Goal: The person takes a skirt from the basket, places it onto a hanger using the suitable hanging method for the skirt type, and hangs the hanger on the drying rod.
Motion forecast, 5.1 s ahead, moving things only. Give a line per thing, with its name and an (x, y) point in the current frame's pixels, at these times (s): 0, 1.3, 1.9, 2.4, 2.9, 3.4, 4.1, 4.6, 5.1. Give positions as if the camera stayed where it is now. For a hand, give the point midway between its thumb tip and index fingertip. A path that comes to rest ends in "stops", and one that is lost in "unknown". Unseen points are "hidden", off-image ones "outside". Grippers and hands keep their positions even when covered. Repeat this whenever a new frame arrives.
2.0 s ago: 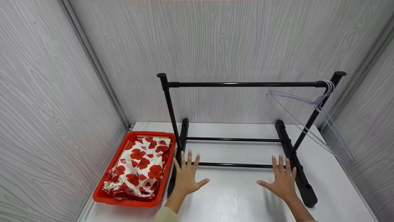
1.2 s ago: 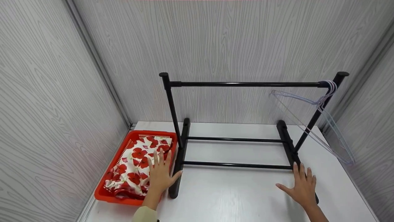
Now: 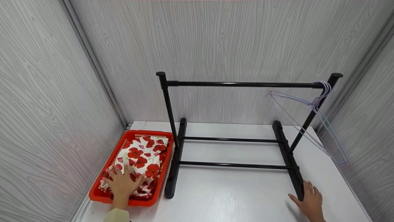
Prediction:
white skirt with red flowers: (140, 161) (138, 165) (140, 163) (141, 163) (146, 156) (155, 154) (173, 147) (186, 144) (213, 153)
left hand: (133, 167) (116, 179) (114, 176) (116, 168) (127, 153) (143, 138) (165, 127) (176, 120) (192, 116)

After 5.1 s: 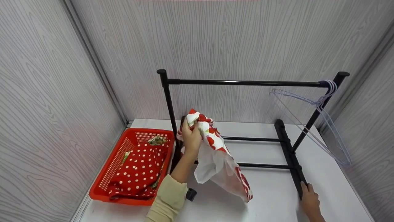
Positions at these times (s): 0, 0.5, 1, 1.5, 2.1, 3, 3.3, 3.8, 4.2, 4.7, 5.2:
white skirt with red flowers: (215, 154) (227, 173) (222, 177) (220, 178) (219, 176) (220, 177) (221, 177) (226, 178) (225, 181) (226, 186) (227, 185)
left hand: (193, 115) (192, 141) (188, 167) (184, 180) (185, 158) (187, 162) (183, 161) (184, 162) (187, 165) unknown
right hand: (299, 186) (299, 185) (299, 186) (299, 185) (271, 172) (245, 173) (253, 170) (262, 171) (260, 169) (261, 174) (251, 162)

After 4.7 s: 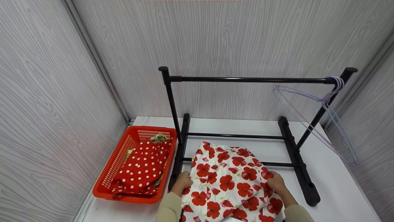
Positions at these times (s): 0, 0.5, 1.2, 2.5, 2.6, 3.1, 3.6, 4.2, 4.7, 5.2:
white skirt with red flowers: (229, 184) (230, 183) (231, 184) (234, 188) (235, 187) (232, 190) stops
right hand: (265, 172) (254, 160) (258, 165) (259, 162) (259, 160) (249, 173) (244, 177) (253, 172) (260, 169) (262, 163)

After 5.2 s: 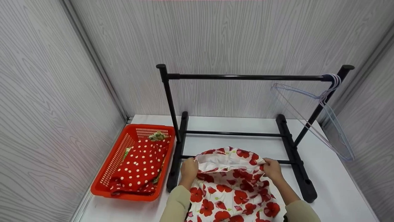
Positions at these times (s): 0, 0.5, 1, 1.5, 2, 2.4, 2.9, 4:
white skirt with red flowers: (230, 187) (230, 190) (232, 191) (235, 189) (233, 185) (226, 177) (226, 168) (235, 153)
left hand: (194, 159) (187, 159) (215, 150) (214, 146) (218, 136) (207, 127) (185, 120) (173, 112)
right hand: (260, 160) (254, 155) (247, 157) (256, 155) (263, 157) (266, 160) (277, 152) (304, 123)

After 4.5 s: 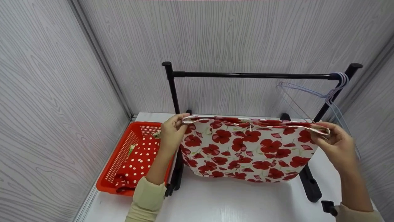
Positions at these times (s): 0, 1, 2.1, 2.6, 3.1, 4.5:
white skirt with red flowers: (247, 149) (240, 163) (238, 164) (234, 166) (234, 166) (230, 166)
left hand: (188, 115) (181, 114) (196, 127) (203, 152) (232, 177) (268, 190)
right hand: (310, 127) (305, 123) (270, 135) (276, 159) (291, 175) (282, 179)

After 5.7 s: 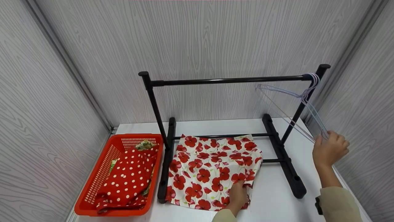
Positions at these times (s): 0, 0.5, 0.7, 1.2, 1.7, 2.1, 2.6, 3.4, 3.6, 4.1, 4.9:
light blue wire hanger: (300, 110) (298, 111) (298, 111) (295, 113) (293, 111) (295, 114) (287, 130) (272, 150) (269, 152) (260, 153) (252, 152)
left hand: (244, 181) (243, 182) (242, 181) (239, 177) (236, 176) (237, 175) (235, 170) (238, 163) (238, 162) (242, 161) (253, 178)
right hand: (322, 130) (322, 135) (322, 137) (313, 133) (307, 134) (304, 141) (291, 158) (279, 174) (275, 176) (259, 177) (250, 180)

